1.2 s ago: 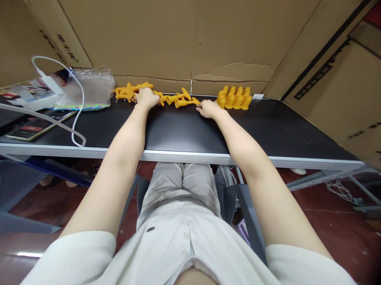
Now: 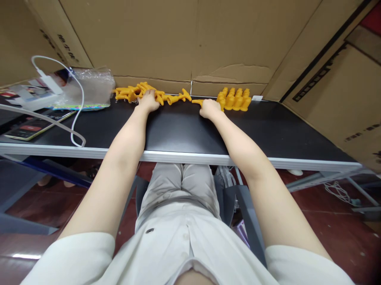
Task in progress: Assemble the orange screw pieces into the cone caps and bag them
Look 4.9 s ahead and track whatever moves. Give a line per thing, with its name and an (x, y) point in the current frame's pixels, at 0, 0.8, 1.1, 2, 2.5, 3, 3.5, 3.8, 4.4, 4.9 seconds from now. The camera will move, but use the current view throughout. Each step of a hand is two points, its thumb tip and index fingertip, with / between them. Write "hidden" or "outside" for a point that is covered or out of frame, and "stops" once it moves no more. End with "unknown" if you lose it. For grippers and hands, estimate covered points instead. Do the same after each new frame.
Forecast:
orange T-handle corkscrew: (198, 101) (180, 87) (179, 90) (182, 101) (178, 102) (167, 87) (139, 79) (142, 86) stops
orange cone cap: hidden (193, 92) (192, 95) (193, 97) (193, 103) (206, 89) (234, 84) (233, 101) (233, 103) hidden
left hand: (168, 96)/(154, 92) (181, 101)/(184, 85) (177, 96)/(182, 88) (181, 106)/(180, 104) (179, 108)/(178, 105) (168, 95)/(168, 88) (162, 96)/(150, 78) (164, 93)/(152, 94) (162, 98)/(146, 87) (167, 106)/(164, 105)
right hand: (203, 110)/(200, 106) (195, 97)/(191, 89) (193, 97)/(190, 92) (197, 95)/(191, 88) (194, 104)/(190, 101) (206, 88)/(205, 84) (231, 86)/(233, 82) (233, 103)/(232, 99) (232, 105)/(232, 99) (228, 87)/(229, 92)

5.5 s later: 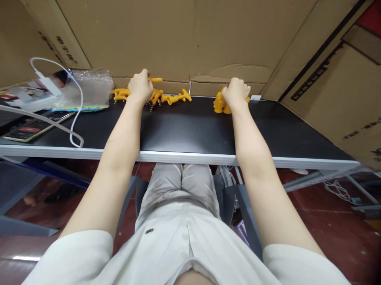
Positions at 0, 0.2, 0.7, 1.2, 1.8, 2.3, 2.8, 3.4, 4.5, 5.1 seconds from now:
orange T-handle corkscrew: (152, 80) (145, 78) (149, 85) (148, 86) (148, 86) (148, 86) hidden hidden hidden hidden
orange T-handle corkscrew: (186, 96) (186, 96) (186, 96) (183, 96) (181, 99) (182, 94) (174, 92) (179, 95) (172, 102) (172, 99)
orange cone cap: (173, 100) (173, 100) (173, 100) (184, 104) (192, 104) (195, 96) (191, 93) (194, 95) (188, 96) (201, 88)
orange T-handle corkscrew: hidden hidden hidden hidden (169, 98) hidden hidden hidden hidden (187, 96)
left hand: (147, 83)/(147, 78) (151, 87)/(149, 85) (162, 97)/(159, 86) (177, 104)/(181, 95) (165, 103)/(166, 94) unknown
right hand: (217, 83)/(221, 86) (223, 84)/(223, 88) (216, 85)/(217, 89) (198, 99)/(197, 93) (193, 109)/(195, 103) (195, 101)/(196, 93) (193, 100)/(188, 89) (190, 99)/(190, 94) (190, 94)/(183, 91) (202, 88)/(198, 84)

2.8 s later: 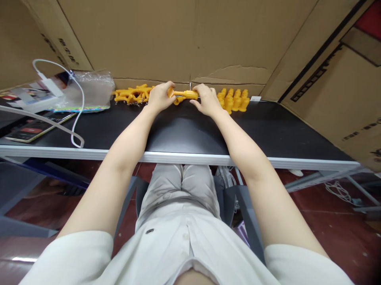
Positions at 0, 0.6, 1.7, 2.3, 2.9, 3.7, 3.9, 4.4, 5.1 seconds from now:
orange T-handle corkscrew: (175, 93) (180, 96) (173, 103) (173, 100) (137, 78) (136, 82) (134, 81) (141, 85) (148, 87)
orange cone cap: (192, 94) (195, 96) (188, 97) (201, 89) (237, 97) (236, 108) stops
left hand: (172, 97)/(175, 87) (183, 101)/(180, 93) (178, 103)/(174, 105) (177, 97)/(175, 101) (164, 86)/(154, 82) (154, 95)/(144, 82) (159, 96)/(149, 87) (154, 98)/(147, 88) (171, 108)/(179, 94)
right hand: (193, 101)/(189, 90) (191, 100)/(190, 94) (190, 95)/(183, 92) (202, 89)/(199, 85) (229, 78)/(230, 89) (226, 85)/(232, 92) (220, 81)/(227, 87) (206, 84)/(211, 90) (205, 98)/(208, 97)

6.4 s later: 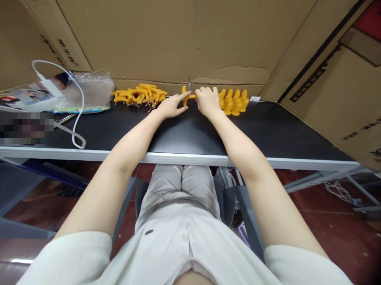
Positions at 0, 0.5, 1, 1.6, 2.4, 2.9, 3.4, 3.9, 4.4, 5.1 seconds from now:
orange T-handle corkscrew: (185, 96) (178, 85) (177, 88) (183, 95) (143, 80) (144, 87) (143, 88) (138, 85) (153, 75) (144, 67)
orange cone cap: (196, 97) (192, 86) (193, 90) (200, 89) (210, 93) (212, 91) (205, 104) stops
left hand: (184, 108)/(190, 92) (177, 91)/(181, 76) (177, 93)/(180, 81) (179, 101)/(180, 96) (163, 92)/(150, 81) (166, 101)/(149, 88) (167, 105)/(151, 91) (159, 97)/(145, 85) (157, 79)/(153, 80) (149, 71)/(143, 67)
right hand: (199, 97)/(194, 96) (194, 84)/(188, 84) (194, 89)/(189, 87) (205, 85)/(199, 82) (205, 92)/(207, 88) (210, 91)/(208, 85) (206, 108)/(204, 98) (205, 108)/(204, 99) (204, 108)/(205, 101) (200, 107)/(202, 101)

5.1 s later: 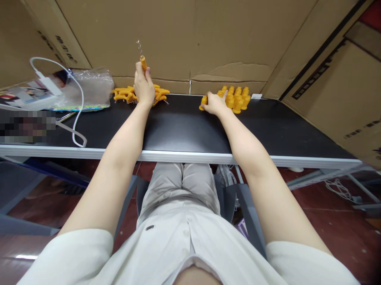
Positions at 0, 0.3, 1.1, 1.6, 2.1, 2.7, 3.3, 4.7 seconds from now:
orange T-handle corkscrew: (143, 64) (164, 83) (176, 100) (176, 99) (176, 100) (177, 96) stops
orange cone cap: (204, 102) (204, 99) (197, 102) (193, 98) (192, 99) (194, 96) (195, 96) (192, 93)
left hand: (148, 68)/(143, 64) (166, 86)/(162, 80) (174, 105)/(176, 100) (174, 103)/(175, 100) (174, 103)/(175, 100) (175, 101)/(176, 96) (175, 101)/(178, 93) (178, 99)/(175, 90)
right hand: (201, 105)/(203, 98) (202, 104)/(201, 96) (196, 105)/(193, 101) (192, 105)/(193, 92) (192, 99)/(197, 97) (192, 86)/(197, 98) (192, 79)/(196, 100) (191, 89)/(195, 94)

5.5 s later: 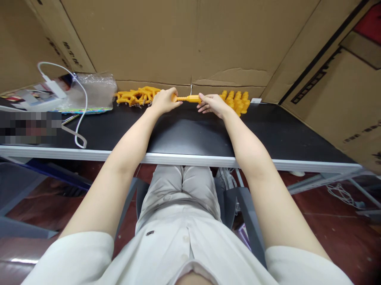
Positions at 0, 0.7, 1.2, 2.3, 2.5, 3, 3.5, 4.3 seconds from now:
orange T-handle corkscrew: (178, 98) (178, 99) (178, 99) (179, 98) (182, 95) (206, 101) stops
orange cone cap: (194, 98) (194, 99) (194, 99) (196, 98) (200, 92) (216, 101) hidden hidden
left hand: (180, 104)/(176, 96) (179, 104)/(177, 97) (179, 104)/(177, 96) (181, 105)/(179, 95) (183, 106)/(181, 88) (180, 106)/(180, 96) (180, 107)/(181, 105) (180, 107)/(180, 108)
right hand: (194, 90)/(198, 101) (196, 100)/(198, 98) (194, 94)/(199, 99) (197, 91)/(200, 97) (199, 87)/(203, 90) (209, 111)/(204, 109) (205, 106)/(204, 110) (211, 101)/(207, 102)

